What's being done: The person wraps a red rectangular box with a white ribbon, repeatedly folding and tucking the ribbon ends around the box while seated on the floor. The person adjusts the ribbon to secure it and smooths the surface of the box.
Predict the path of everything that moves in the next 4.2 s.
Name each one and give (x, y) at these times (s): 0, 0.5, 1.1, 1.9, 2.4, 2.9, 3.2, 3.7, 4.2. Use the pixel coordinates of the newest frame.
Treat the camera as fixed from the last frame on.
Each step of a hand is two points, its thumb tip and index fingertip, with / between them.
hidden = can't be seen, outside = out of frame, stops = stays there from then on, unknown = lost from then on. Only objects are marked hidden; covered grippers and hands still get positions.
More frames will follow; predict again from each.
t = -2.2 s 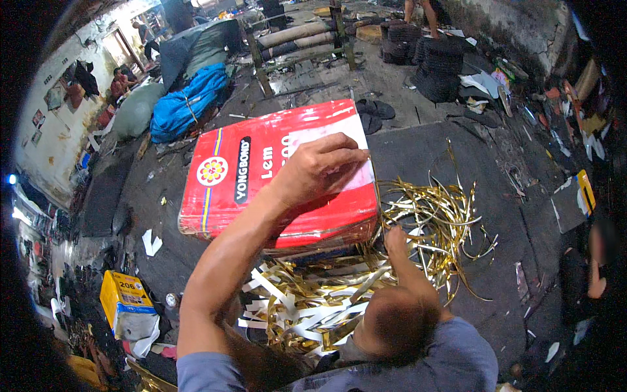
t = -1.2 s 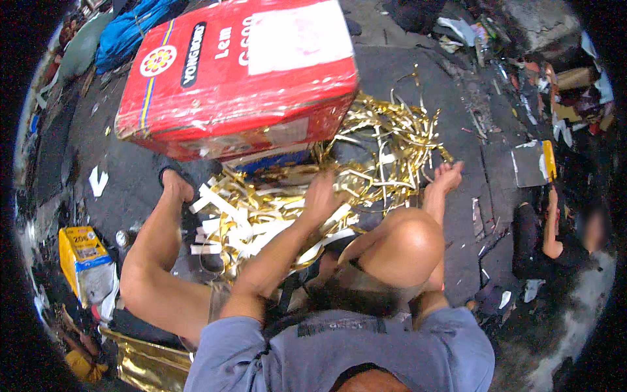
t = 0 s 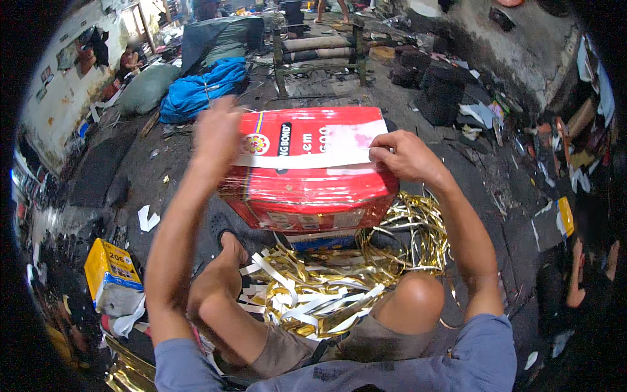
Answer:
gold and white ribbon strip: (294, 162) (282, 160) (280, 158) (287, 159) (288, 161) (288, 163) (295, 165) (370, 186) (376, 192)
left hand: (237, 133)/(242, 114) (371, 157)/(367, 151) (371, 157)/(369, 153) (373, 150)/(370, 149) (384, 146)/(383, 147) (379, 149)/(377, 147) (378, 149)/(378, 149) (375, 149)/(375, 149) (370, 150)/(371, 149)
right hand: (372, 151)/(373, 154) (379, 156)/(380, 149) (381, 157)/(381, 148) (381, 143)/(386, 155) (397, 146)/(395, 158) (383, 136)/(381, 145) (372, 180)/(370, 181) (368, 218)/(367, 221) (364, 228)/(363, 229)

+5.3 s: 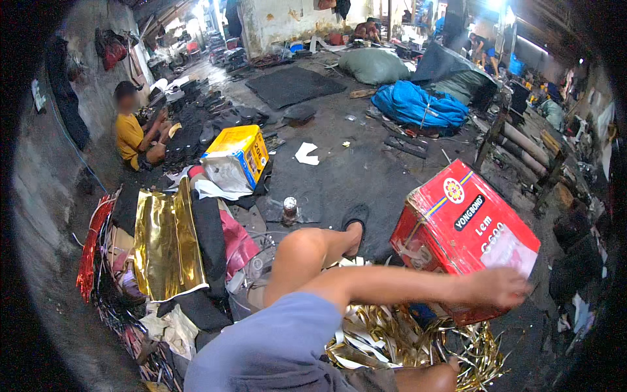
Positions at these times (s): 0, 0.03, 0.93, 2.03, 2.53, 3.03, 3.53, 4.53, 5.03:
gold and white ribbon strip: hidden hidden hidden (501, 296) (467, 225) (460, 228) (465, 214) (467, 217) (469, 229)
left hand: (498, 312)/(508, 301) (489, 323)/(498, 313) (352, 317)/(360, 308) (425, 207)/(417, 203) (410, 145)/(413, 141) (507, 271)/(513, 263) (504, 273)/(506, 269) (515, 271)/(511, 269) (520, 275)/(517, 276)
right hand: (475, 347)/(474, 350) (478, 352)/(477, 355) (491, 350)/(490, 350) (516, 311)/(515, 307) (516, 270)/(517, 270) (513, 271)/(519, 268) (510, 281)/(514, 277) (517, 270)/(516, 287) (524, 282)/(516, 289)

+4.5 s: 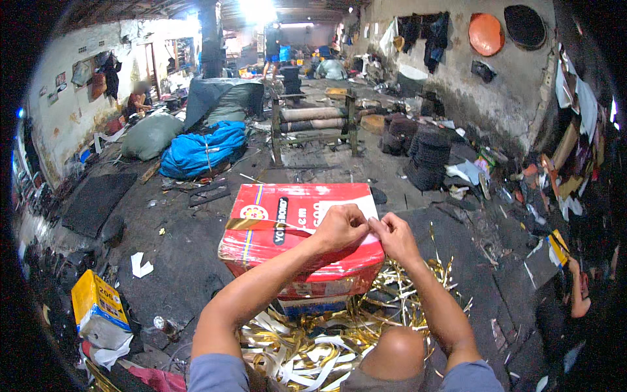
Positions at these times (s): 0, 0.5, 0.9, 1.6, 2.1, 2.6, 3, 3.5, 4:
gold and white ribbon strip: (289, 226) (298, 234) (296, 234) (283, 236) (360, 264) (371, 265) (373, 277) (403, 296) hidden
left hand: (367, 226)/(362, 227) (374, 225)/(372, 227) (370, 226)/(368, 227) (369, 227)/(369, 227) (363, 228)/(364, 227) (366, 232)/(377, 227) (356, 239)/(369, 227) (365, 322)/(368, 311) (330, 342)/(323, 337)
right hand: (370, 222)/(382, 232) (385, 223)/(384, 233) (372, 200)/(378, 209) (362, 279)/(362, 281) (361, 303)/(362, 306) (376, 302)/(383, 301) (378, 305)/(383, 306) (411, 302)/(410, 305) (425, 290)/(422, 283)

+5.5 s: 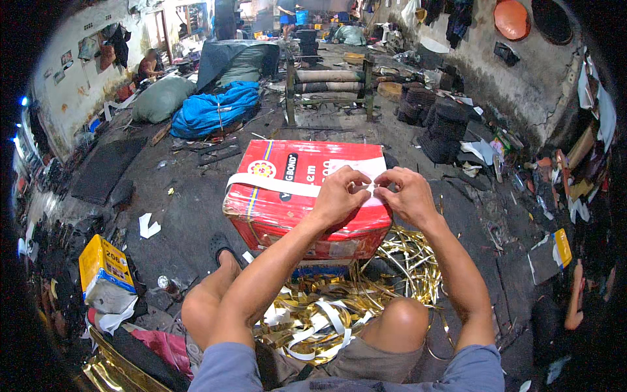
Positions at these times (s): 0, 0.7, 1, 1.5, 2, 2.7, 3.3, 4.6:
gold and white ribbon strip: (286, 186) (291, 188) (288, 187) (286, 189) (296, 190) (294, 190) (299, 192) (385, 247)
left hand: (368, 191)/(366, 182) (367, 198)/(367, 193) (364, 194)/(363, 188) (360, 191)/(355, 190) (378, 188)/(374, 190) (378, 187)/(375, 188) (378, 187)/(377, 187) (387, 198)/(394, 182)
right hand: (377, 190)/(380, 183) (376, 196)/(383, 194) (373, 196)/(376, 189) (371, 189)/(377, 188) (386, 181)/(391, 195) (387, 163)/(389, 175) (375, 207)/(373, 216) (389, 272)/(391, 276)

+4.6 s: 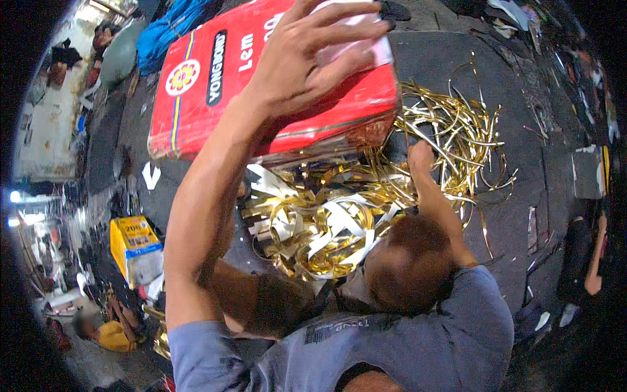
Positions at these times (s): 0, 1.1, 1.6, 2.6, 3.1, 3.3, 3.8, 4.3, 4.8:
gold and white ribbon strip: hidden (315, 167) (184, 99) (219, 85) (221, 82) (225, 82) (230, 80) (233, 86) (237, 87)
left hand: (368, 54)/(376, 25) (317, 200)/(296, 175) (247, 55)/(239, 14) (337, 50)/(336, 43) (342, 49)/(336, 43) (334, 46)/(332, 46) (345, 41)/(342, 37) (365, 35)/(363, 36) (357, 39)/(356, 39)
right hand: (413, 145)/(416, 149) (376, 183)/(377, 175) (329, 48)/(332, 29) (351, 52)/(359, 44) (354, 46)/(362, 36) (358, 45)/(367, 40) (369, 20)/(379, 34) (388, 29)/(387, 49) (371, 7)/(378, 21)

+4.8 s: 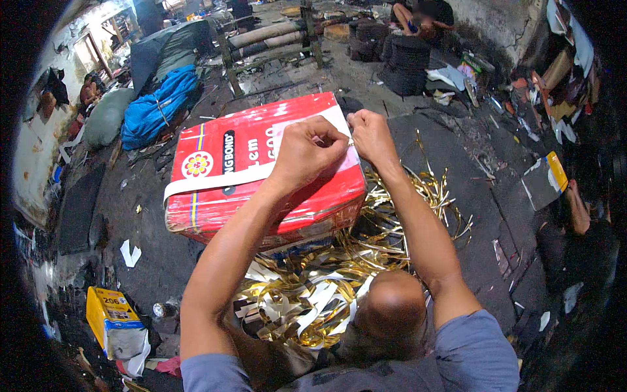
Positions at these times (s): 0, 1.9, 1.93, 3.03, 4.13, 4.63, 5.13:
gold and white ribbon strip: (245, 175) (350, 184) (354, 184) (401, 212) hidden hidden hidden
left hand: (342, 143)/(340, 143) (330, 154)/(339, 149) (330, 154)/(339, 148) (349, 266)/(350, 256) (156, 202)/(157, 207) (329, 153)/(324, 135) (331, 157)/(326, 152)
right hand: (348, 114)/(352, 124) (369, 225)/(378, 220) (370, 225)/(378, 221) (418, 218)/(417, 222) (350, 163)/(350, 159) (329, 153)/(336, 132) (346, 155)/(345, 146)

